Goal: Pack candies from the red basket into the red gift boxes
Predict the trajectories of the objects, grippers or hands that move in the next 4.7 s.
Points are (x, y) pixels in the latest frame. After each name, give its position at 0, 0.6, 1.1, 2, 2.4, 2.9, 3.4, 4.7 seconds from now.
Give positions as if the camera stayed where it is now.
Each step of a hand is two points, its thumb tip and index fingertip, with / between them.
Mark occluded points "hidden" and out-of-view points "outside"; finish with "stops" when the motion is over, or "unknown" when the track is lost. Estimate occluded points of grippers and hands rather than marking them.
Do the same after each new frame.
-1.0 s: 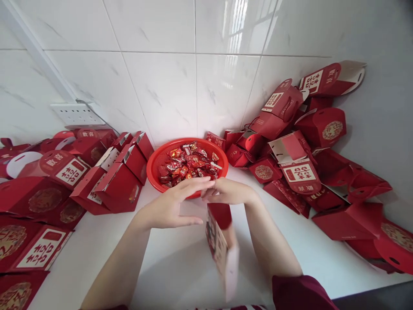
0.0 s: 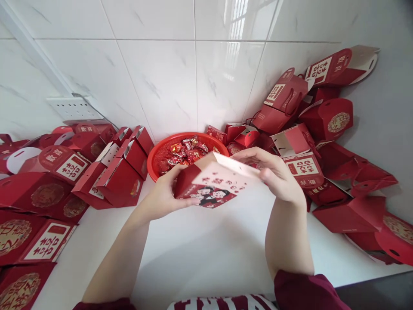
red gift box with cartoon wedding couple: (213, 182) (200, 191) (190, 174) (188, 140) (182, 132) (168, 116) (185, 207) (197, 211)
left hand: (200, 200)/(193, 171) (191, 201)/(190, 160) (192, 191)/(185, 178) (180, 158)/(184, 156) (177, 161)/(178, 153) (176, 167)/(177, 161) (159, 177)/(163, 183) (196, 206)/(201, 201)
right hand: (250, 174)/(234, 159) (229, 200)/(228, 214) (212, 176)/(204, 165) (204, 157)/(198, 154) (212, 151)/(207, 155) (211, 155)/(213, 156) (206, 176)/(210, 175) (205, 189)/(210, 195)

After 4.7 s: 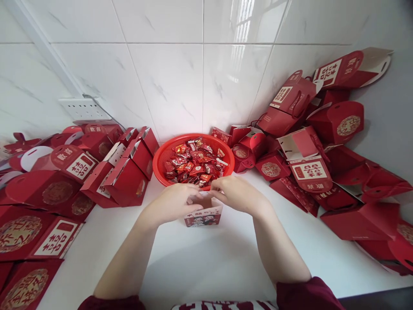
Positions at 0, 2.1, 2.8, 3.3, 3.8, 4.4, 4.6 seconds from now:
square dark red candy packet: hidden hidden (205, 169) (199, 195) (202, 205) stops
left hand: (202, 207)/(207, 202) (187, 205)/(206, 196) (190, 205)/(208, 196) (189, 203)/(205, 198) (188, 206)/(214, 195) (203, 225)/(223, 196) (198, 224)/(217, 193)
right hand: (212, 191)/(216, 197) (189, 155)/(189, 154) (207, 176)/(205, 172) (209, 192)/(199, 192) (218, 170)/(218, 176) (218, 167)/(216, 170) (219, 163)/(219, 164)

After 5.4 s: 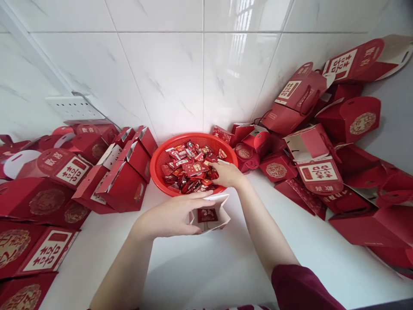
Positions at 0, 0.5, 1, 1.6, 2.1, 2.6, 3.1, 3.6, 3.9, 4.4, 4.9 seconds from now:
small shiny red candy: hidden (214, 169) (209, 209) hidden hidden hidden hidden hidden hidden hidden hidden
left hand: (205, 230)/(226, 202) (205, 228)/(225, 202) (210, 227)/(222, 216) (203, 229)/(226, 203) (200, 227)/(225, 206) (202, 227)/(225, 206) (205, 231)/(227, 204) unknown
right hand: (212, 181)/(206, 165) (216, 174)/(210, 165) (220, 211)/(209, 207) (220, 176)/(216, 182) (205, 191)/(203, 172) (200, 171)/(198, 172) (202, 168)/(202, 162) (204, 162)/(207, 162) stops

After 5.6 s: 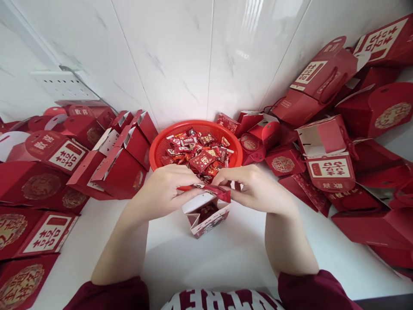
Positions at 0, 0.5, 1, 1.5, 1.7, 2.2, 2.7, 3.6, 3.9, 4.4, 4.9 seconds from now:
red gift box with cartoon wedding couple: (207, 215) (207, 215) (207, 215) (207, 215) (207, 215) (207, 215) (207, 215) (214, 228) (217, 228) (209, 237) (214, 227)
red candy packet with white polka dots: hidden hidden hidden hidden hidden hidden (201, 167) (243, 189) (241, 189) (250, 214) (242, 221)
left hand: (204, 188)/(201, 194) (180, 160)/(176, 165) (185, 169)/(185, 177) (188, 170)/(189, 171) (200, 179)/(205, 184) (203, 182)/(198, 180) (212, 175)/(207, 159) (217, 215)/(234, 201) (220, 231)/(234, 221) (213, 234)/(225, 213) unknown
right hand: (220, 185)/(212, 190) (222, 168)/(221, 169) (207, 177)/(206, 184) (205, 167)/(210, 181) (209, 167)/(215, 180) (225, 190)/(216, 184) (228, 177)/(222, 165) (256, 178)/(253, 184) (254, 179)/(250, 184) (264, 200)/(258, 205) (255, 206)/(249, 211)

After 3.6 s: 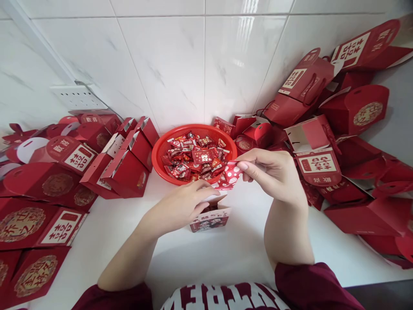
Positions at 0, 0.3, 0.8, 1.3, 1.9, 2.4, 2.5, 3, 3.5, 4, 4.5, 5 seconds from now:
red gift box with cartoon wedding couple: (210, 216) (212, 216) (205, 223) (209, 215) (213, 206) (213, 207) (213, 205) (211, 210) (207, 211) (182, 233) (88, 228) hidden
red candy packet with white polka dots: (228, 176) (227, 176) (232, 192) (225, 197) (226, 198) (207, 206) hidden hidden hidden hidden hidden hidden
left hand: (211, 203)/(226, 191) (213, 217)/(226, 208) (208, 220)/(218, 202) unknown
right hand: (238, 166)/(236, 172) (237, 167)/(234, 172) (242, 181)/(237, 185) (234, 186)/(230, 190) (237, 187)/(233, 190) (214, 192)/(209, 193) (218, 186)/(212, 183) (226, 192)/(214, 191) (210, 196)/(216, 203) (187, 217)/(187, 220) (178, 208)/(174, 199) (178, 207)/(175, 199)

